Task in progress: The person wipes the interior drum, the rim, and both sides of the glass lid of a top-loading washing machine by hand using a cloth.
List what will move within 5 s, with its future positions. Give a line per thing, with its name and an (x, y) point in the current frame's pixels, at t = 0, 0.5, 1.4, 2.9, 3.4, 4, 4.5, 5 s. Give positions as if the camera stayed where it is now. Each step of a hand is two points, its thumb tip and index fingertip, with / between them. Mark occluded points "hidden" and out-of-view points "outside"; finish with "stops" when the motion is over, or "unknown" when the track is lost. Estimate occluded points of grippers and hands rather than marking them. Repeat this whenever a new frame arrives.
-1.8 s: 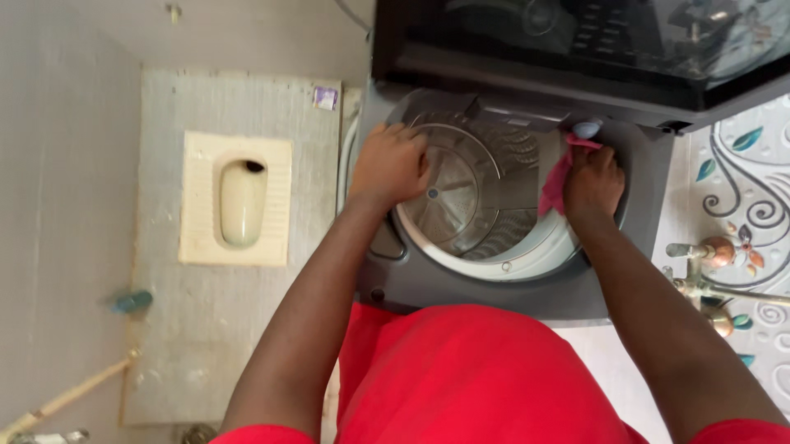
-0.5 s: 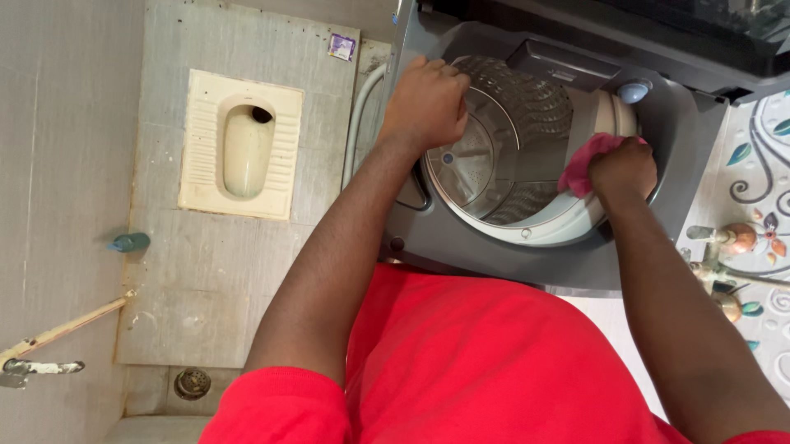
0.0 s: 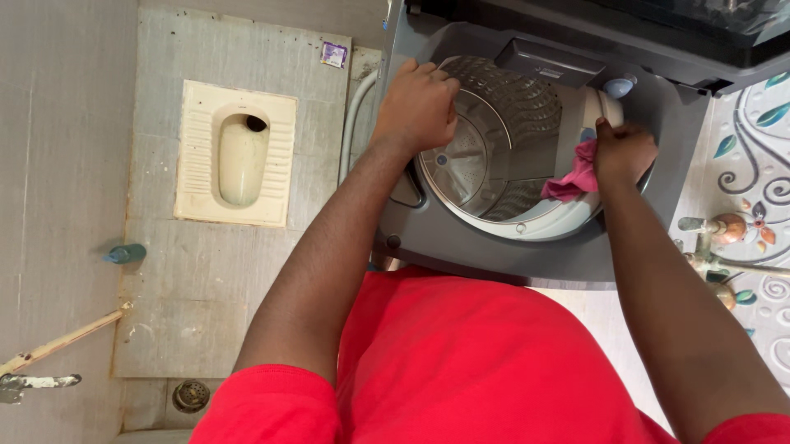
pink cloth: (574, 175) (571, 177) (565, 167) (561, 129) (553, 142) (584, 207) (589, 213) (566, 201)
left hand: (446, 105)/(445, 103) (443, 107)/(439, 103) (445, 109)/(442, 105) (442, 109)/(439, 105) (446, 108)/(441, 107) (466, 82)/(461, 79) (558, 228)/(552, 209) (566, 238)/(556, 223)
right hand: (599, 120)/(607, 144) (604, 97)/(626, 110) (605, 99)/(628, 105) (619, 97)/(601, 96) (615, 105)/(597, 104) (613, 207)/(609, 197) (638, 205)/(624, 200) (676, 205)/(664, 212)

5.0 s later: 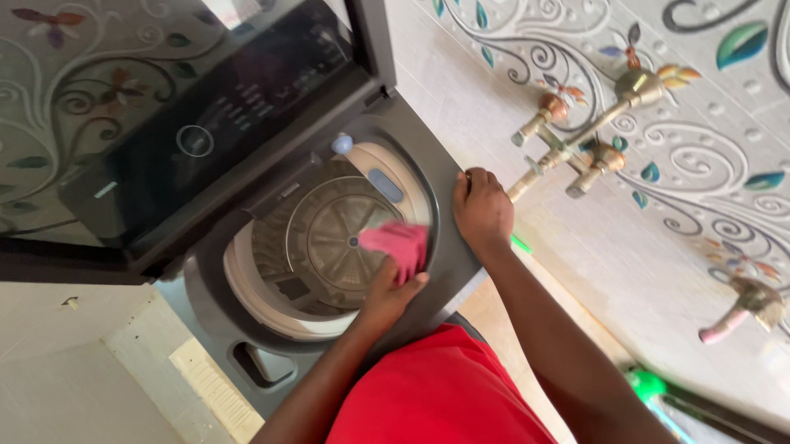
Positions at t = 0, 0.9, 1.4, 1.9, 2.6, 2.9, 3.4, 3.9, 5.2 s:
pink cloth: (399, 245) (418, 253) (408, 252) (417, 193) (415, 243) (416, 235) (408, 199) (411, 245) (360, 157)
left hand: (421, 273)/(414, 261) (407, 275)/(412, 271) (414, 276)/(408, 274) (448, 214)/(443, 202) (433, 269)/(414, 278) (436, 268)/(434, 254) (442, 216)/(433, 210) (427, 264)/(419, 280) (398, 172)/(378, 161)
right hand: (463, 175)/(468, 179) (475, 178)/(481, 185) (470, 181)/(478, 188) (471, 180)/(479, 187) (468, 181)/(475, 191) (467, 184)/(473, 193) stops

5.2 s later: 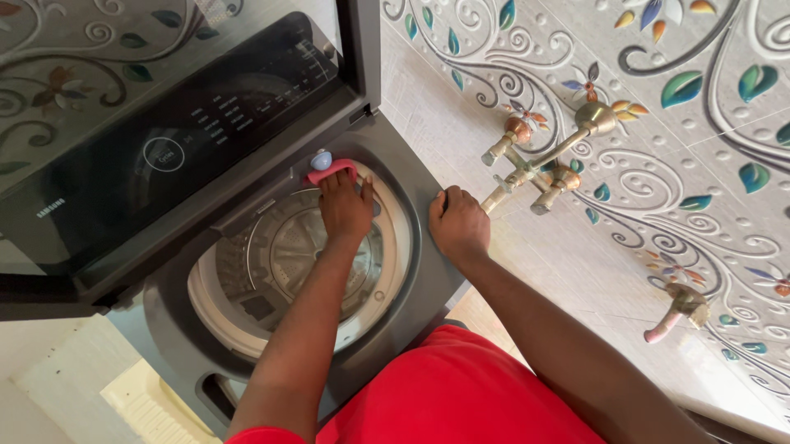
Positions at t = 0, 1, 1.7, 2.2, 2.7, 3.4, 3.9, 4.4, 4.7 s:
pink cloth: (333, 171) (340, 180) (335, 184) (344, 194) (339, 182) (339, 181) (348, 197) (342, 185) (345, 189)
left hand: (373, 184)/(351, 174) (396, 206)/(357, 184) (354, 200)/(353, 199) (367, 222)/(364, 213) (363, 207)/(358, 196) (358, 209)/(355, 202) (352, 203)/(350, 198) (364, 206)/(357, 200) (367, 204)/(362, 197)

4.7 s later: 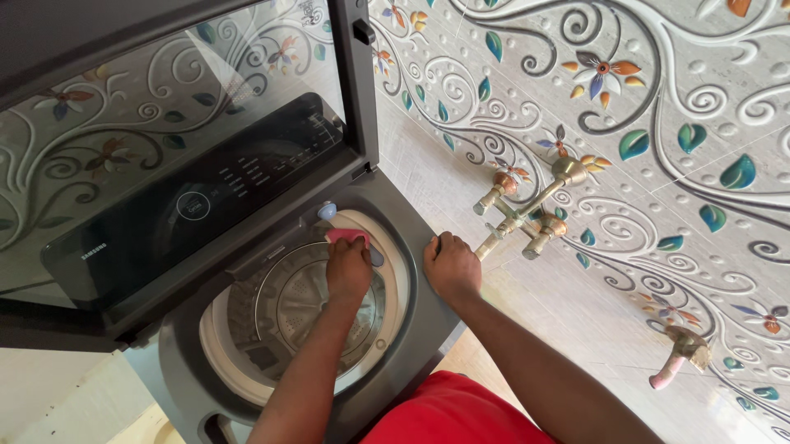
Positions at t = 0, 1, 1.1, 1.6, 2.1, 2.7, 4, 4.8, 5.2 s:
pink cloth: (347, 237) (380, 270) (383, 275) (377, 317) (340, 353) (347, 347) (387, 327) (271, 360) (260, 349)
left hand: (366, 251)/(363, 244) (397, 292)/(395, 294) (397, 292)/(395, 296) (386, 330)/(380, 334) (391, 318)/(377, 326) (351, 342)/(340, 359) (390, 310)/(386, 332) (317, 374)/(273, 387) (322, 369)/(271, 368)

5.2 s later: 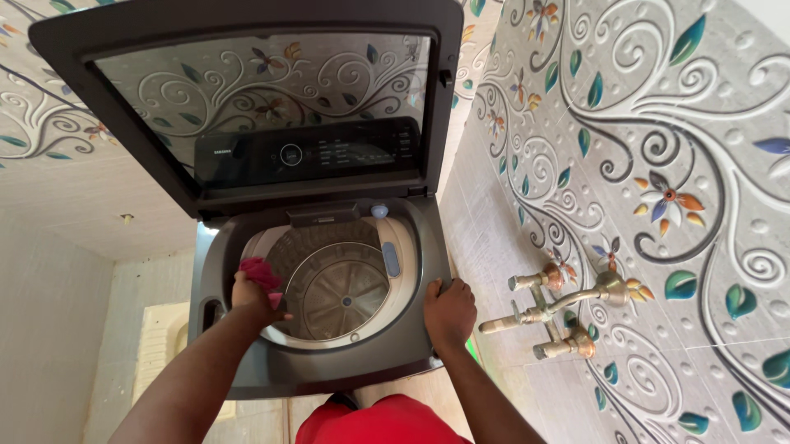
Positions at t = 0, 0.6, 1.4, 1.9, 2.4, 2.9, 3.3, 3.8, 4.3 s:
pink cloth: (260, 276) (358, 339) (265, 320) (259, 258) (264, 250) (269, 243) (273, 237) (268, 298) (375, 317)
left hand: (289, 322)/(258, 297) (400, 298)/(371, 334) (318, 324)/(296, 320) (291, 275)/(275, 272) (314, 235)/(302, 229) (329, 241)/(327, 227) (294, 261)/(274, 245) (295, 312)/(286, 311) (373, 327)/(367, 320)
right hand: (437, 281)/(449, 289) (441, 283)/(455, 290) (442, 281)/(455, 292) (442, 279)/(455, 290) (445, 280)/(459, 289) (442, 279)/(457, 289) (441, 276)/(455, 287) (444, 278)/(459, 288) (449, 282)/(467, 285)

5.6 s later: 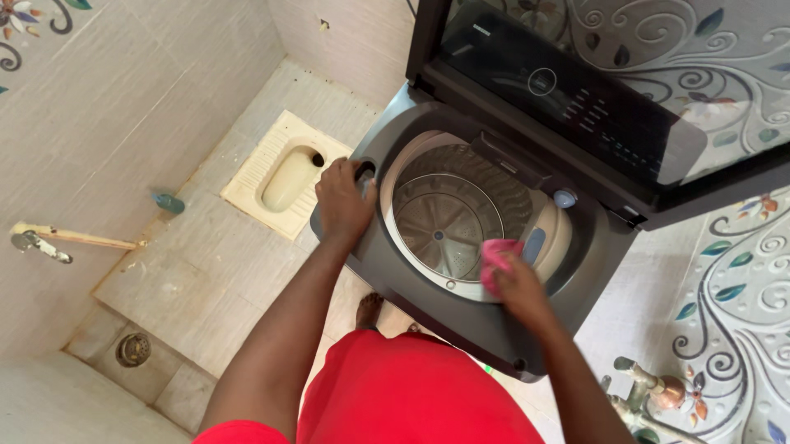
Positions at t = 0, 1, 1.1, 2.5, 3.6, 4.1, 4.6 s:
pink cloth: (499, 261) (412, 167) (416, 156) (435, 133) (403, 220) (425, 146) (482, 149)
left hand: (374, 182)/(358, 161) (392, 176)/(358, 137) (392, 174)/(359, 136) (387, 170)/(353, 133) (387, 177)/(353, 138) stops
right hand: (501, 263)/(499, 257) (413, 170)/(410, 146) (419, 159)/(421, 133) (430, 160)/(439, 117) (419, 232)/(395, 205) (444, 164)/(437, 126) (488, 170)/(504, 163)

